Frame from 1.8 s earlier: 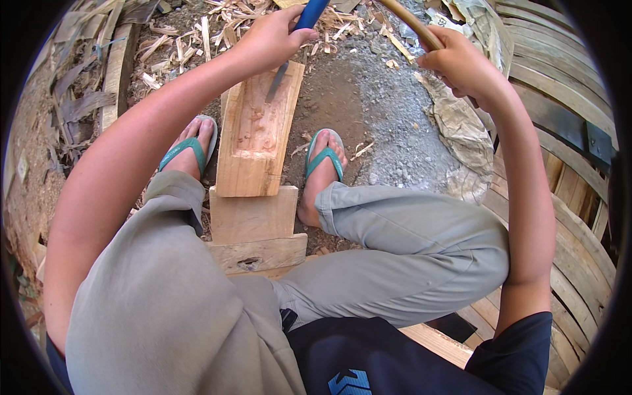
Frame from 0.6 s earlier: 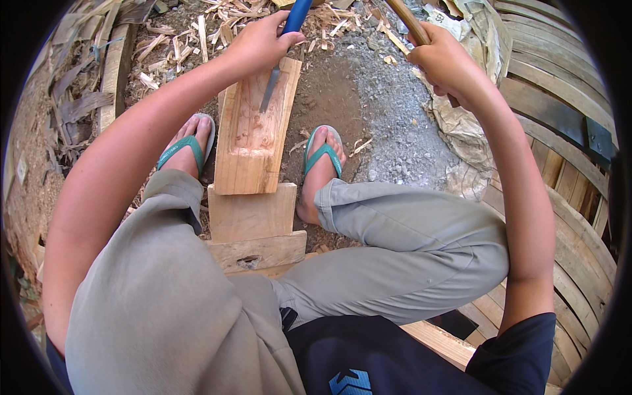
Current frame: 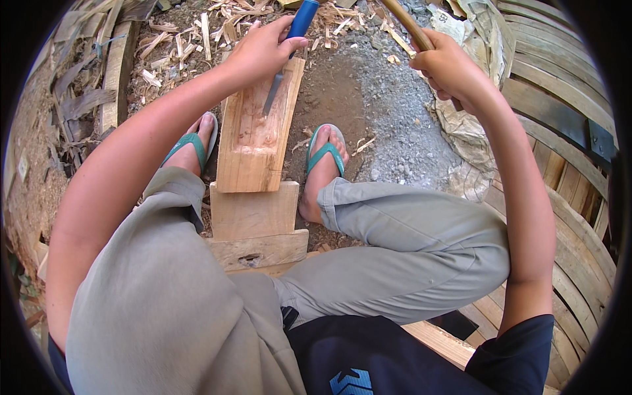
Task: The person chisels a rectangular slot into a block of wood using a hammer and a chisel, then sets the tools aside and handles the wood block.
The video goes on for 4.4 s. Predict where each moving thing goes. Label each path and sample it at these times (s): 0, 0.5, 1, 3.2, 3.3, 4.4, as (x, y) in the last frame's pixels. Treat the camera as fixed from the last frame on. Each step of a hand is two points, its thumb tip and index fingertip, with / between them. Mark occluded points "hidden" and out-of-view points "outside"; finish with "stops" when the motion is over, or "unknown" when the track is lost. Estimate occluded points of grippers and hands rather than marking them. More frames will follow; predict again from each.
wooden-handled hammer: (397, 10) (381, 15) (384, 15) (338, 107) stops
right hand: (412, 63)/(412, 57) (415, 60)/(405, 49) (406, 72)/(412, 63) (361, 144)/(368, 137) (379, 161)/(386, 156) (394, 245)/(401, 262)

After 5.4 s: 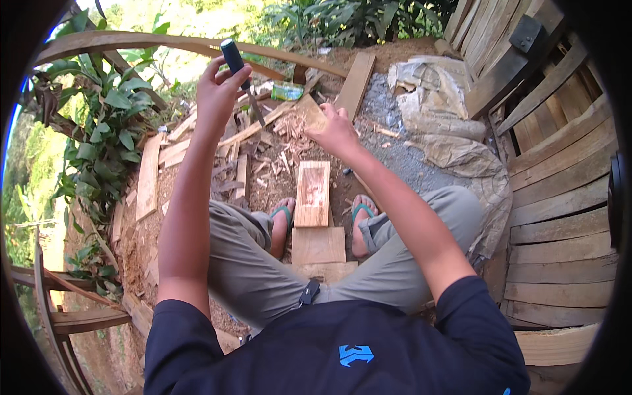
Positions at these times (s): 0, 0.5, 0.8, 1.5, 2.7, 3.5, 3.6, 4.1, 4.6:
blue-handled chisel: (245, 85) (238, 102) (239, 100) (239, 108) (234, 108) (225, 104) (230, 104) (221, 98) (211, 92)
wood block with rectangular slot: (313, 194) (311, 192) (309, 191) (311, 192) (304, 182) (302, 166) (306, 141) (322, 117) (316, 117)
left hand: (248, 69)/(238, 63) (241, 83)/(229, 75) (238, 77)/(225, 70) (235, 79)/(225, 73) (230, 85)/(220, 78) (227, 83)/(214, 79) (227, 79)/(216, 75) (222, 78)/(211, 74) (218, 82)/(206, 78)
right hand: (313, 134)/(331, 110) (293, 209)/(323, 178) (300, 207)/(327, 176) (308, 212)/(331, 193) (316, 213)/(322, 178) (316, 174)/(320, 169) (316, 156)/(323, 145) (341, 127)/(337, 114) (333, 131)/(337, 115)

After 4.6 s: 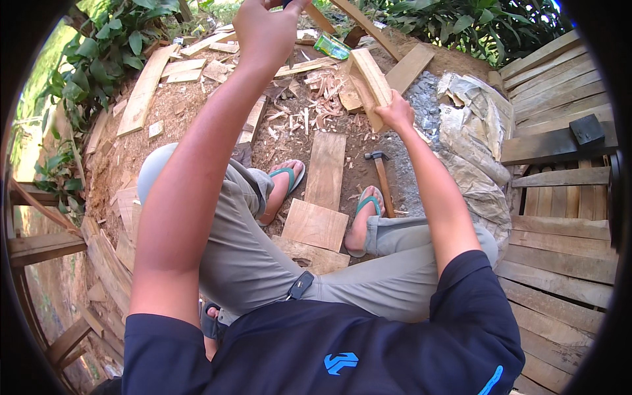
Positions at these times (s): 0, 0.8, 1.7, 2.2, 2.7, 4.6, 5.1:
blue-handled chisel: (289, 4) (273, 25) (285, 30) (284, 29) (289, 53) hidden hidden
wood block with rectangular slot: (370, 87) (341, 155) (333, 159) (329, 160) (329, 160) (338, 166) (336, 167)
left hand: outside (289, 1)/outside (302, 9)/outside (295, 9)/outside (298, 4)/outside unknown
right hand: (383, 110)/(393, 96) (339, 174)/(347, 172) (313, 182)/(356, 159) (323, 175)/(361, 165) (355, 182)/(355, 179) (336, 152)/(358, 131) (345, 174)/(348, 175)

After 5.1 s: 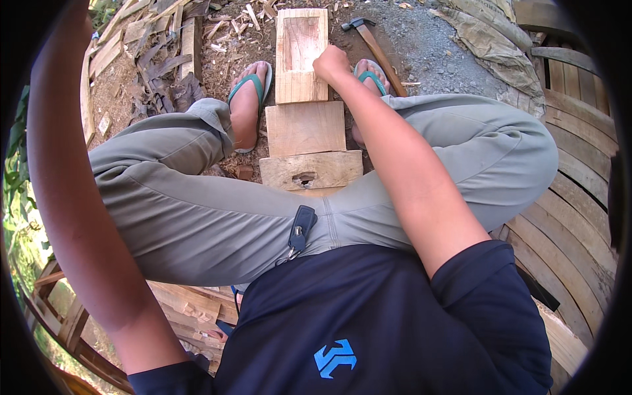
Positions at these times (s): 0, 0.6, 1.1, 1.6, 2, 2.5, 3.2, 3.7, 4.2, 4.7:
wooden-handled hammer: (377, 53) (377, 53) (377, 53) (377, 53) (375, 50) outside outside outside stops
right hand: (318, 60)/(323, 59) (319, 60)/(323, 57) (317, 62)/(327, 56) (389, 46)/(394, 46) (377, 61)/(387, 60) (420, 3)/(422, 4) outside outside outside outside

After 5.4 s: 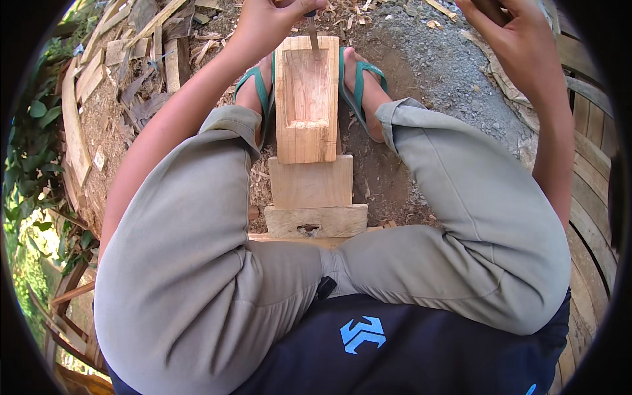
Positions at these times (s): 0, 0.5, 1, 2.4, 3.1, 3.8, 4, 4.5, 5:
blue-handled chisel: (310, 16) (313, 14) (326, 12) (315, 16) (319, 16) (325, 19) stops
wooden-handled hammer: (484, 5) outside outside (477, 10) (467, 8) (454, 6) (452, 6) (495, 9) (484, 9)
left hand: (319, 0)/outside outside outside outside (328, 1)/outside outside outside outside outside
right hand: (460, 8)/outside (468, 18)/outside (487, 7)/outside (472, 25)/outside (476, 34)/outside (470, 23)/outside (472, 28)/outside (481, 24)/outside (476, 21)/outside

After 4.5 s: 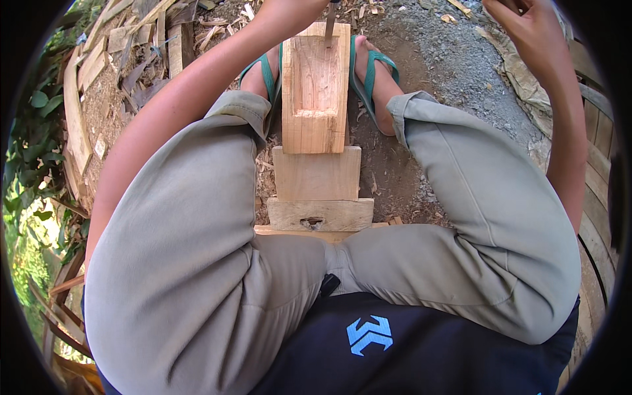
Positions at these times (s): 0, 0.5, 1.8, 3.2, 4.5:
wooden-handled hammer: (507, 4) (496, 2) hidden outside outside
right hand: (492, 18)/outside (487, 14)/outside (555, 54)/(549, 37) (492, 28)/(494, 21) (495, 15)/(501, 10)

